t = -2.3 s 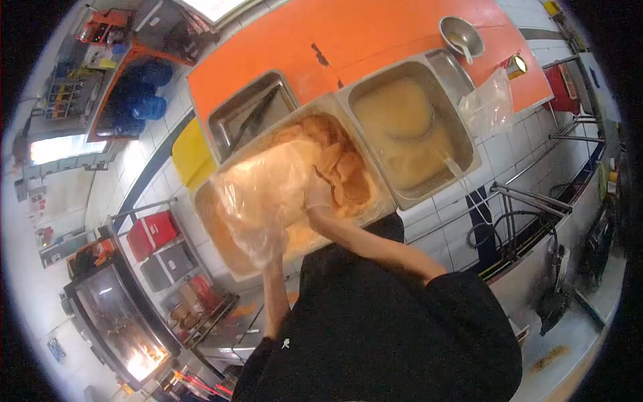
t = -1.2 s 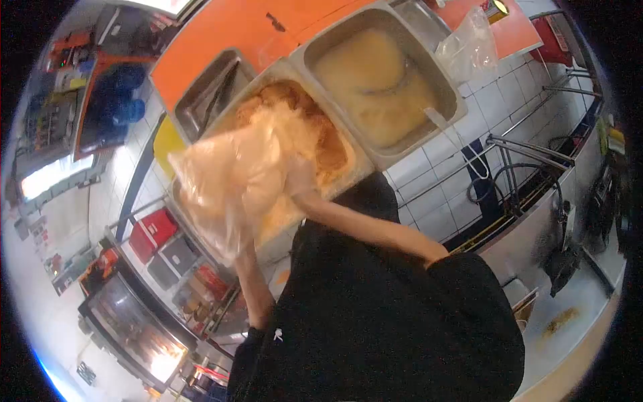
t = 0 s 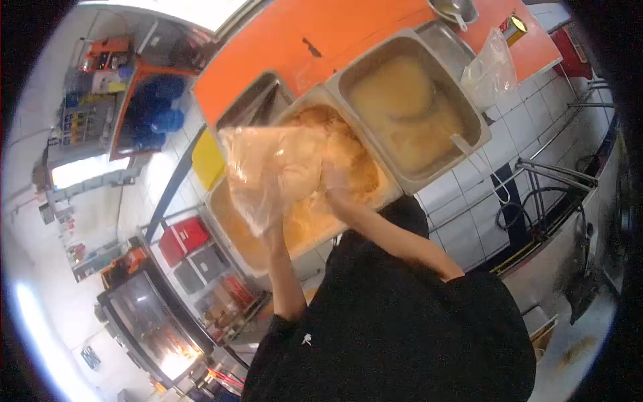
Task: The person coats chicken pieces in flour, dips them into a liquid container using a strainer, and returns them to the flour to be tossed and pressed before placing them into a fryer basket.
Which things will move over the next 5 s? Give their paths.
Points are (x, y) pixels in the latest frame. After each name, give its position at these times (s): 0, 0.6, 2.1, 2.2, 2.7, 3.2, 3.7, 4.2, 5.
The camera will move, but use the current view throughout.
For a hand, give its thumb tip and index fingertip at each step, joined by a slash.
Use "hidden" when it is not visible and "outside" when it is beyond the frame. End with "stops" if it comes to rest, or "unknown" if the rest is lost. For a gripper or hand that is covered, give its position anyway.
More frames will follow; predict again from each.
clear plastic bag of seasoned flour: (269, 169) (246, 179) (307, 219) (286, 225) (251, 213) (270, 202) (229, 236) (325, 91) (469, 52)
left hand: (271, 172)/(243, 154) (244, 193)/(219, 182) (279, 239)/(263, 231) (274, 238)/(258, 229) (248, 233)/(233, 225) (269, 232)/(260, 229) (238, 250)/(240, 239) (248, 219)/(249, 209) (305, 190)/(302, 184)
right hand: (321, 158)/(312, 167) (287, 164)/(287, 174) (334, 209)/(328, 212) (315, 206)/(312, 210) (282, 189)/(287, 197) (285, 188)/(283, 180) (206, 261)/(203, 252) (294, 75)/(304, 62) (473, 29)/(477, 34)

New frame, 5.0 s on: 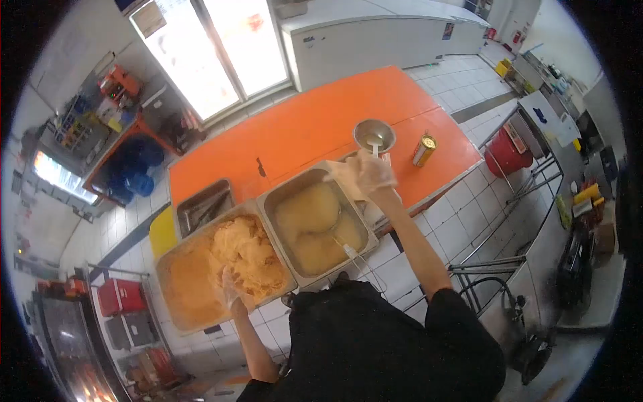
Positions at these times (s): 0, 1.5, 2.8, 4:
clear plastic bag of seasoned flour: (358, 179) (342, 184) stops
pile of chicken pieces: (246, 253) (260, 249) (231, 267) (231, 267)
left hand: (224, 270)/(225, 266) (249, 262)/(236, 252) (210, 273)/(224, 278) (208, 281)/(206, 273)
right hand: (355, 161)/(362, 164) (256, 251)/(263, 234) (243, 259)/(250, 250) (241, 234)/(257, 243)

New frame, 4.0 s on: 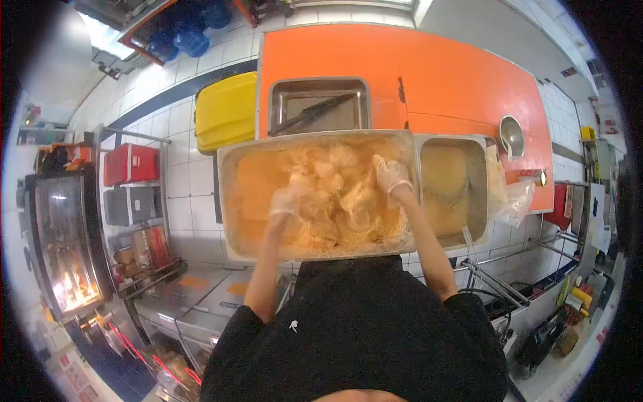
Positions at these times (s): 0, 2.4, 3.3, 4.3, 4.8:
pile of chicken pieces: (337, 191) (337, 190) (332, 195) (325, 190) (323, 197)
left hand: (300, 199)/(294, 185) (310, 196)/(304, 188) (286, 180)/(279, 180) (312, 187)/(315, 184) (278, 195)/(274, 191)
right hand: (373, 162)/(381, 177) (365, 174)/(368, 175) (363, 175)/(365, 163) (342, 186)/(346, 187) (366, 192)/(384, 191)

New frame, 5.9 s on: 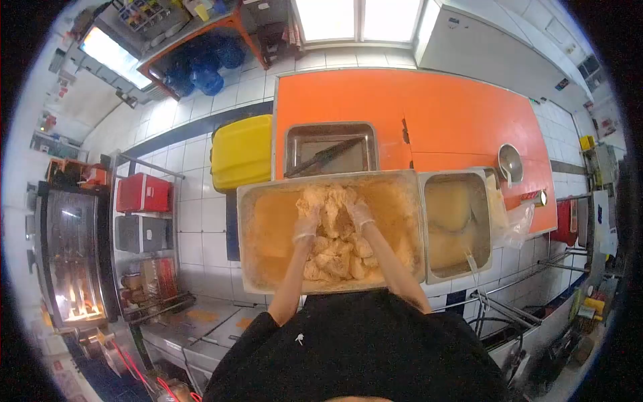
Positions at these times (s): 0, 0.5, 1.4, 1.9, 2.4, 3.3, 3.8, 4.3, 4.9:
pile of chicken pieces: (334, 229) (331, 235) (327, 228) (332, 229) (331, 226) (330, 231) (319, 233) (328, 236) (326, 237)
left hand: (319, 212)/(313, 218) (296, 237)/(293, 231) (308, 234)/(296, 242) (295, 233)/(305, 233) (301, 222)/(310, 217) (303, 228)/(311, 223) (309, 214)/(294, 204) (295, 211)/(281, 208) (279, 227)/(270, 232)
right hand: (344, 207)/(350, 205) (376, 215)/(387, 230) (355, 226)/(363, 225) (372, 234)/(372, 241) (351, 233)/(346, 226) (356, 226)/(348, 218) (324, 200)/(319, 195) (345, 223)/(357, 204) (364, 226)/(367, 228)

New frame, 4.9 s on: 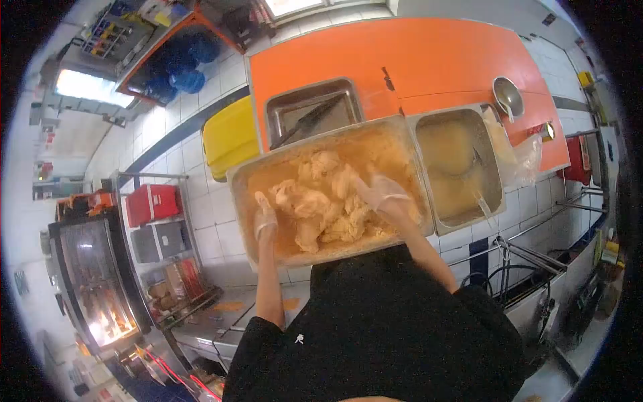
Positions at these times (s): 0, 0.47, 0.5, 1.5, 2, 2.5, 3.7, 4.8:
left hand: (274, 201)/(269, 208) (309, 203)/(304, 199) (308, 202)/(306, 200) (311, 199)/(307, 194) (301, 214)/(299, 224) (291, 186)/(297, 180) (291, 206)/(274, 190) (308, 197)/(300, 204)
right hand: (355, 182)/(361, 184) (339, 193)/(344, 191) (340, 193)/(345, 191) (335, 208)/(331, 187) (343, 211)/(365, 187) (347, 204)/(346, 177) (331, 166)/(341, 163) (339, 192)/(339, 188)

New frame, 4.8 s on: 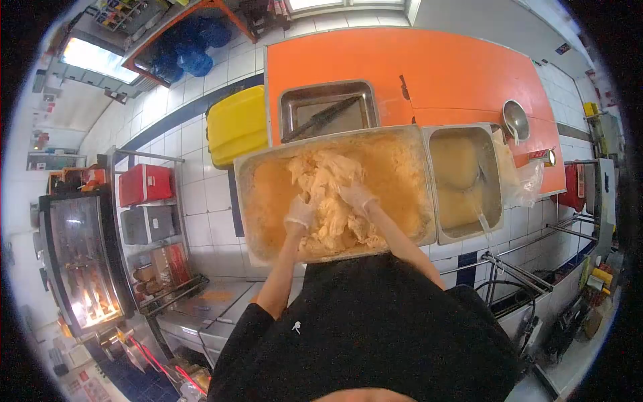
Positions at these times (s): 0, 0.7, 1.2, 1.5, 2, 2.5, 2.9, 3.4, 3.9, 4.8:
left hand: (314, 195)/(304, 200) (310, 203)/(307, 200) (296, 219)/(290, 211) (314, 204)/(305, 203) (290, 208)/(281, 203) (298, 199)/(303, 197) (280, 179)/(290, 183) (301, 184)/(304, 188) (307, 205)/(291, 215) (318, 222)/(317, 202)
right hand: (343, 193)/(343, 189) (340, 199)/(342, 197) (356, 212)/(365, 204) (331, 214)/(334, 206) (360, 208)/(366, 200) (337, 219)/(351, 211) (350, 167)/(367, 168) (348, 178)/(359, 175) (359, 197)/(365, 188) (338, 209)/(346, 204)

